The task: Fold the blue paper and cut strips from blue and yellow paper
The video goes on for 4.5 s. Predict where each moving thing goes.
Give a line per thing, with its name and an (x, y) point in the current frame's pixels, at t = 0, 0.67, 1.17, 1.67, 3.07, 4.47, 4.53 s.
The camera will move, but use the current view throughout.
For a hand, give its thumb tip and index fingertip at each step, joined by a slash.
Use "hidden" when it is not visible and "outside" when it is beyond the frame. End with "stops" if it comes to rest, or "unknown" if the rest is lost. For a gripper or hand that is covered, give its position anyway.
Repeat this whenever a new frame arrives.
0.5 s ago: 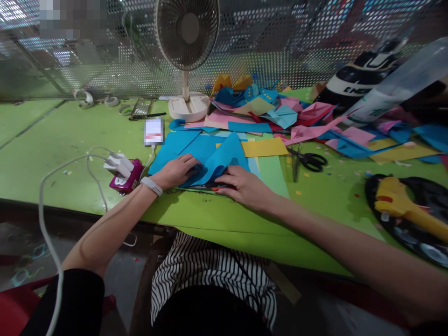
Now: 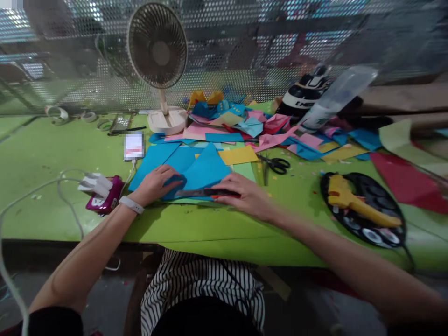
large folded blue paper sheet: (199, 172) (200, 175) (200, 175) (203, 178) (207, 185) (181, 216) (181, 216)
orange utility knife: (209, 193) (269, 167) stops
small blue paper piece: (181, 159) (181, 159) (211, 148) (235, 125) (214, 126) (217, 119) (217, 119)
bunch of pale yellow and pink paper scraps: (224, 120) (224, 120) (224, 120) (224, 120) (215, 110) (225, 105) (225, 105)
left hand: (180, 183)/(182, 178) (179, 183)/(179, 176) (186, 190)/(194, 169) (190, 203)/(198, 180) (219, 135)/(213, 129) (203, 207)/(208, 167) (204, 207)/(209, 166)
right hand: (216, 198)/(209, 189) (210, 169)/(209, 153) (216, 139)/(217, 141) (233, 125)/(236, 120) (220, 119)/(217, 122) (201, 183)/(202, 179) (200, 184)/(201, 180)

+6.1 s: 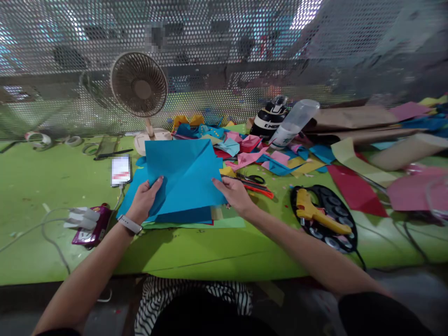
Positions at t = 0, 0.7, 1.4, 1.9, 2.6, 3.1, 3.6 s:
large folded blue paper sheet: (183, 175) (185, 190) (184, 205) (191, 216) (196, 204) (196, 208) (193, 210)
right hand: (212, 179)/(225, 190) (209, 233)/(199, 200) (225, 213)/(200, 210) (219, 217)/(206, 209) (218, 200)/(235, 209) (217, 206)/(234, 215) (217, 204)/(217, 208)

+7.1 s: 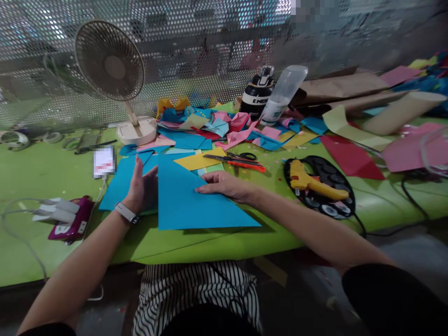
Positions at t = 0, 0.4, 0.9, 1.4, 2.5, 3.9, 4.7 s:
large folded blue paper sheet: (193, 201) (182, 216) (189, 165) (180, 177) (169, 182) (182, 183) (183, 185)
right hand: (196, 192)/(198, 191) (192, 192)/(203, 199) (197, 172)/(202, 178) (191, 198)/(193, 202) (232, 180)/(223, 178) (194, 193)/(201, 195) (197, 191)/(204, 193)

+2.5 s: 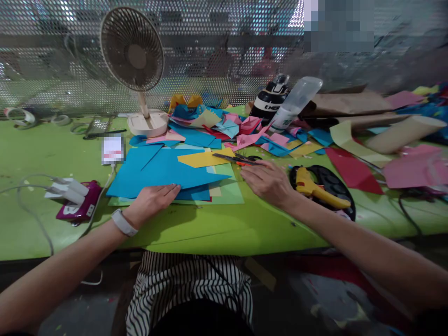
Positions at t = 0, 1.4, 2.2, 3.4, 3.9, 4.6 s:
large folded blue paper sheet: (178, 174) (191, 176) (191, 178) (190, 178) (190, 178) (194, 176)
left hand: (170, 195)/(182, 191) (188, 190)/(184, 192) (177, 189)/(167, 192) (213, 220)/(198, 187) (209, 217)/(196, 185) (207, 217)/(202, 185)
right hand: (241, 178)/(232, 176) (203, 187)/(208, 190) (204, 186)/(211, 189) (204, 188)/(210, 190) (207, 186)/(213, 188) (217, 182)/(229, 186)

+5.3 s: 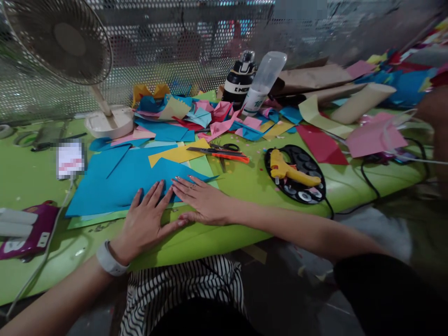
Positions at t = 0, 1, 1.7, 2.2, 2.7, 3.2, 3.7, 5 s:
large folded blue paper sheet: (168, 178) (165, 183) (164, 182) (161, 183) (161, 182) (161, 183) (159, 186) (166, 181)
left hand: (184, 222)/(174, 188) (186, 224)/(169, 191) (184, 225)/(166, 192) (178, 228)/(160, 193) (178, 229)/(158, 193) (166, 232)/(152, 195) (151, 240)/(138, 199) (165, 195)/(155, 200)
right hand: (180, 221)/(172, 188) (181, 223)/(172, 192) (180, 224)/(173, 192) (179, 226)/(168, 194) (193, 216)/(184, 185) (209, 191)/(203, 171) (187, 194)/(196, 193) (197, 178)/(207, 177)

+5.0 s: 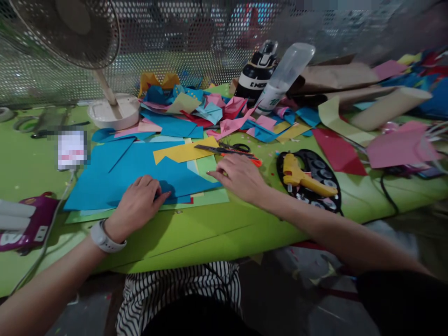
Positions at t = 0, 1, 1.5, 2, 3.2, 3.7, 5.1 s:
large folded blue paper sheet: (170, 179) (167, 181) (165, 186) (162, 186) (162, 187) (164, 183) (163, 182)
left hand: (169, 194)/(158, 198) (158, 196)/(147, 199) (108, 200)/(96, 209) (220, 213)/(188, 178) (145, 208)/(145, 197) (157, 207)/(159, 205) (181, 222)/(177, 187)
right hand: (203, 178)/(214, 177) (200, 232)/(189, 191) (201, 233)/(187, 192) (201, 233)/(187, 192) (195, 203)/(188, 194) (196, 194)/(192, 195) (194, 183)/(203, 186)

